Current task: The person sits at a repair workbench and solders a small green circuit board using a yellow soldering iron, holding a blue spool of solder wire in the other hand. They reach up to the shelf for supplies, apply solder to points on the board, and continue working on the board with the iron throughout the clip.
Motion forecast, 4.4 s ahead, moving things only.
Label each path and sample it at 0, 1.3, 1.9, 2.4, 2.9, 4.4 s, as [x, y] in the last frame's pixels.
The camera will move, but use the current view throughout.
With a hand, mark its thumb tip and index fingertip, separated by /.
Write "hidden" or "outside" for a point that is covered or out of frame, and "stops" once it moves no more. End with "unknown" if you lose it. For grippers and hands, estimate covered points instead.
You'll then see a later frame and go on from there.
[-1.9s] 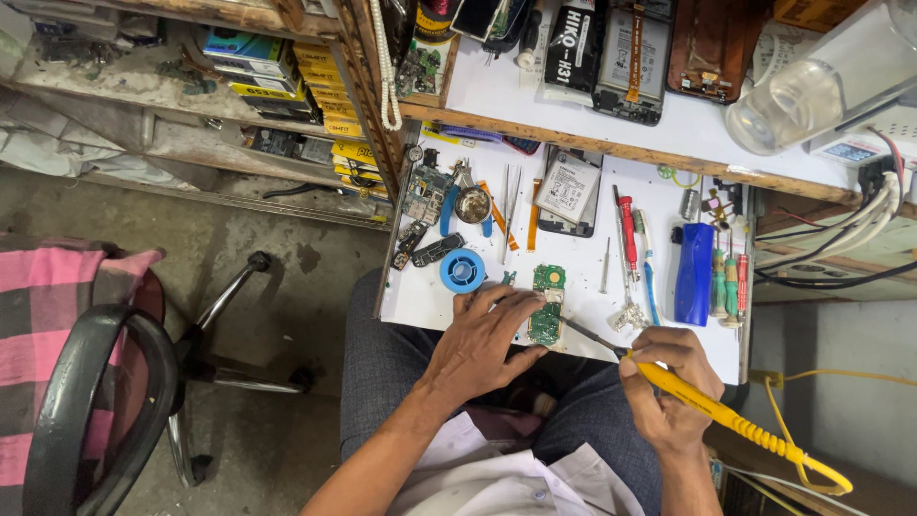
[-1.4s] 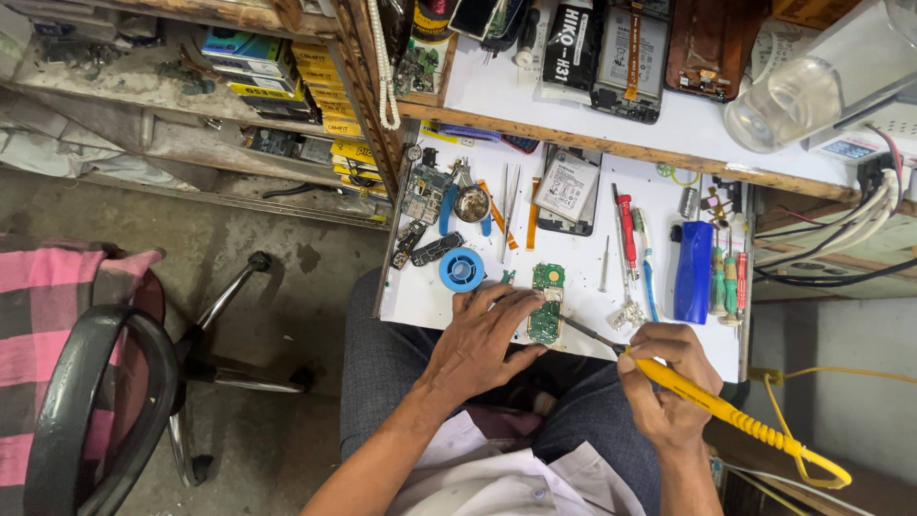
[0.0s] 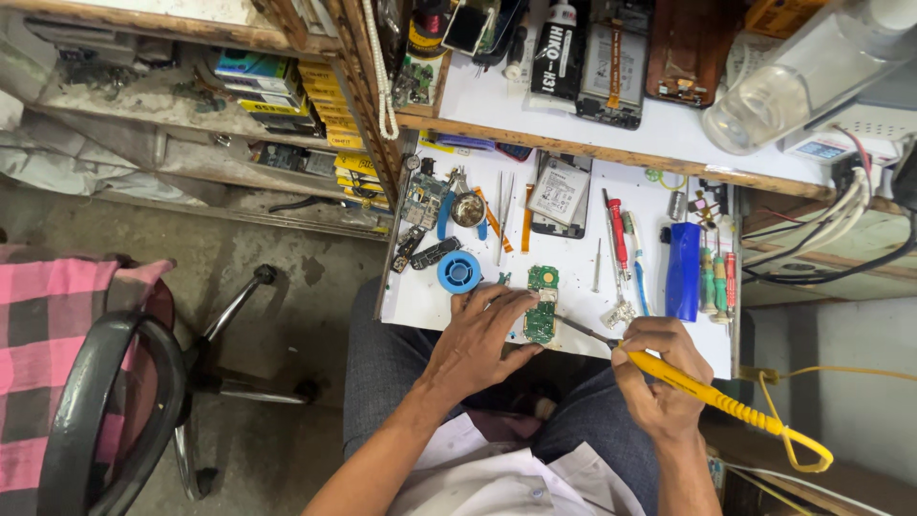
yellow soldering iron: [676, 378] [724, 405] [704, 381] [692, 386] [678, 378] [683, 353]
metal tweezers: [503, 218] [488, 207] [496, 303] [507, 329] [510, 324] [512, 324]
left hand: [539, 353]/[534, 297] [496, 201]/[471, 200] [493, 318]/[494, 301] [499, 339]/[499, 331] [503, 333]/[504, 330] [503, 334]/[504, 325]
right hand: [622, 348]/[634, 344] [671, 370]/[690, 370] [661, 360]/[681, 355] [636, 359]/[657, 355] [624, 350]/[641, 348] [619, 331]/[634, 327]

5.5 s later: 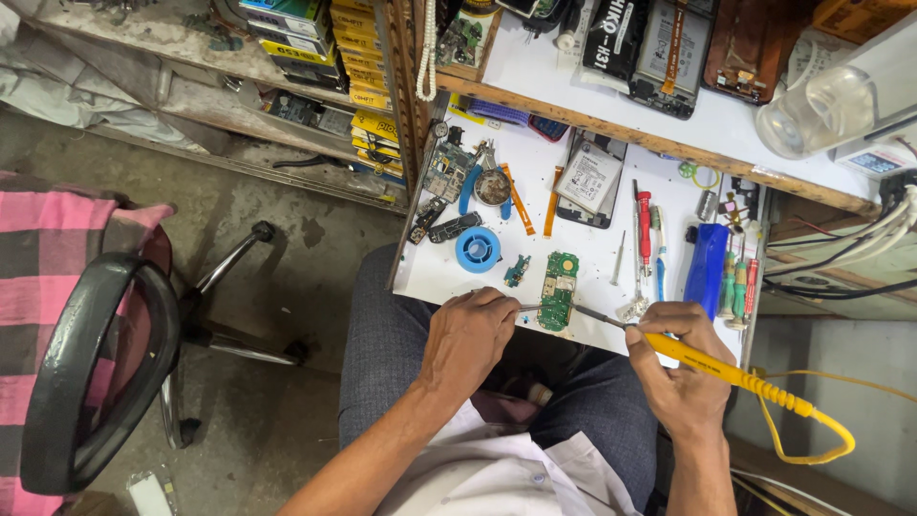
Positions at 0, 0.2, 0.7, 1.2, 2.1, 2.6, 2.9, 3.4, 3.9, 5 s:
yellow soldering iron: [695, 360] [695, 358] [695, 358] [696, 361] [668, 321] [609, 286] [621, 293] [614, 296] [596, 298] [601, 287]
metal tweezers: [523, 308] [523, 308] [524, 307] [523, 308] [523, 307] [518, 306] [508, 309] [455, 234] [453, 247] [453, 249]
left hand: [513, 318]/[516, 307] [514, 317]/[514, 308] [514, 317]/[514, 308] [514, 317]/[514, 306] [513, 317]/[514, 308] [508, 317]/[510, 308] [493, 317]/[493, 302] [480, 265]/[451, 226] [468, 269]/[452, 227] [467, 268]/[451, 226]
right hand: [632, 331]/[646, 328] [634, 331]/[647, 328] [634, 332]/[648, 329] [636, 333]/[649, 332] [640, 311]/[662, 306] [577, 278]/[591, 269] [585, 274]/[598, 268] [581, 278]/[596, 272] [565, 287]/[580, 281] [576, 279]/[586, 269]

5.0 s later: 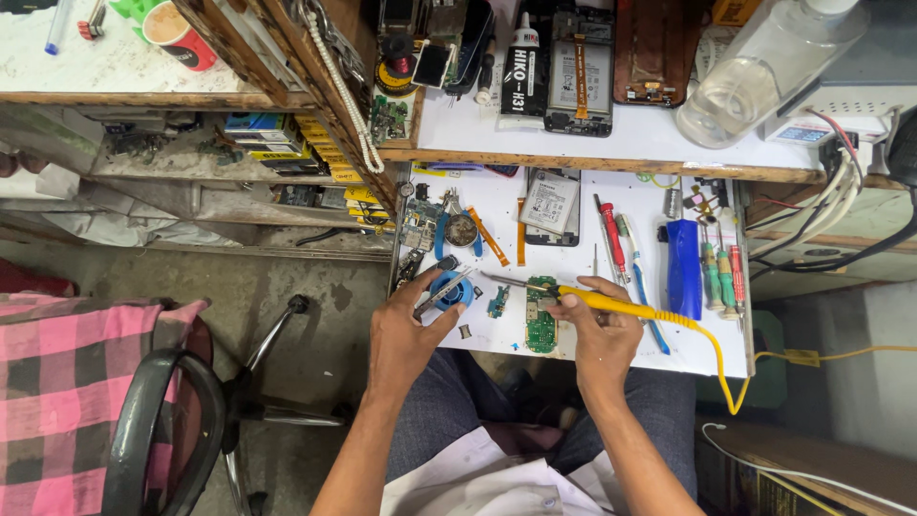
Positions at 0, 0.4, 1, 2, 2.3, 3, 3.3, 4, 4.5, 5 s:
yellow soldering iron: [595, 300] [596, 306] [596, 310] [590, 312] [588, 312] [589, 309] [617, 305] [717, 301] [763, 321] [757, 335]
metal tweezers: [441, 291] [443, 286] [452, 285] [453, 293] [451, 294] [452, 292] [449, 290] [442, 273] [438, 277] [513, 346]
left hand: [458, 306]/[437, 270] [455, 313]/[435, 271] [453, 316]/[440, 266] [448, 314]/[444, 268] [448, 314]/[444, 269] [451, 313]/[443, 268] [468, 313]/[436, 259] [434, 290]/[430, 262] [435, 299]/[432, 274] [507, 361]/[501, 342]
right hand: [567, 296]/[577, 284] [572, 305]/[580, 291] [570, 306]/[578, 293] [562, 304]/[567, 298] [560, 305]/[566, 297] [562, 301]/[567, 295] [599, 298]/[599, 294] [746, 307]/[727, 297] [785, 323]/[768, 311] [773, 344]/[763, 327]

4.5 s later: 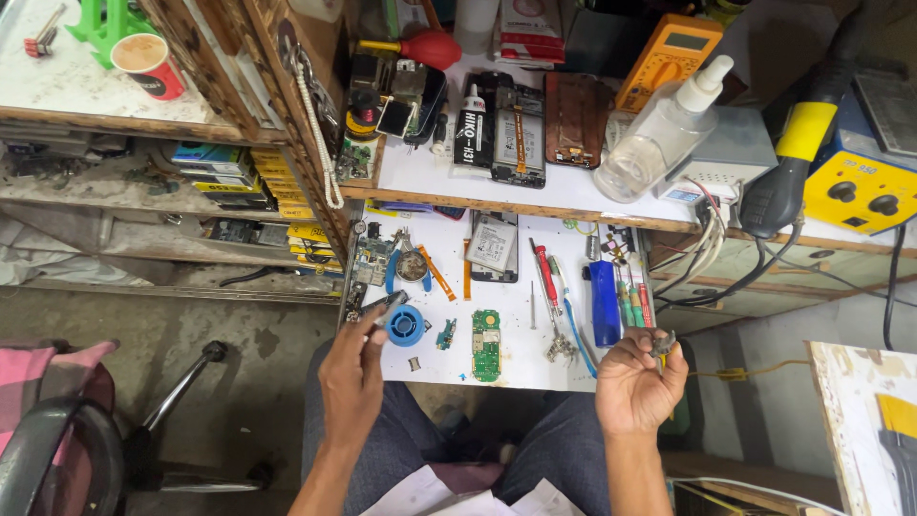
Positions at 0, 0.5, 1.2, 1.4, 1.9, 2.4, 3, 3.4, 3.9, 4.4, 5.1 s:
yellow soldering iron: [663, 348] [660, 361] [665, 378] [658, 394] [614, 401] [613, 400] [611, 396] [616, 391] [610, 385] [609, 382] [603, 369]
metal tweezers: [387, 312] [457, 379] [454, 377] [456, 371] [465, 368] stops
left hand: [384, 334]/[381, 310] [452, 394]/[446, 375] [452, 387]/[447, 373] [447, 384]/[448, 372] [449, 382]/[451, 376] stops
right hand: [679, 349]/[666, 340] [672, 368]/[664, 354] [629, 364]/[636, 363] [605, 377]/[619, 376] [563, 382]/[573, 377] [559, 379]/[570, 375] [559, 377]/[568, 372] [565, 376]/[573, 371] [562, 373]/[569, 369] [559, 371]/[567, 366] [552, 362]/[556, 355]

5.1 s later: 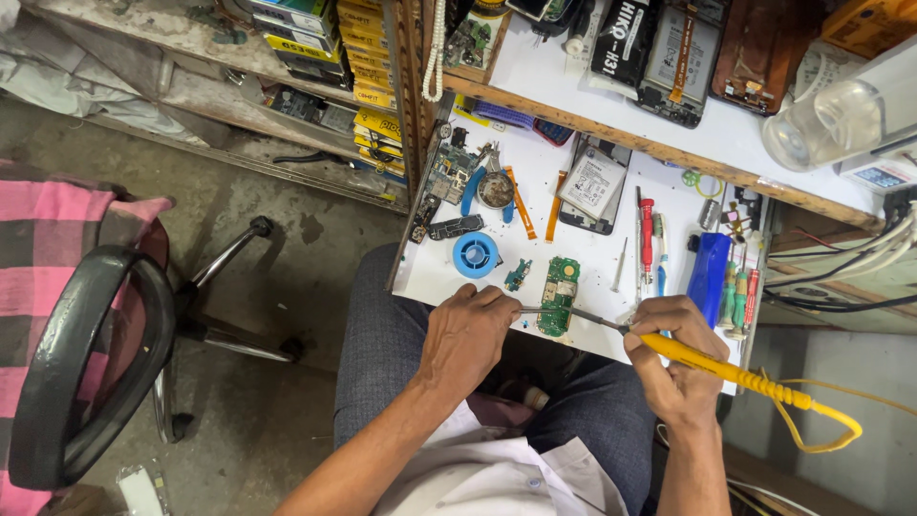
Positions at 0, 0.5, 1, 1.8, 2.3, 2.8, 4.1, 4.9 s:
right hand: [631, 333]/[639, 327] [632, 331]/[641, 324] [633, 330]/[642, 324] [633, 329]/[640, 324] [649, 329]/[656, 326] stops

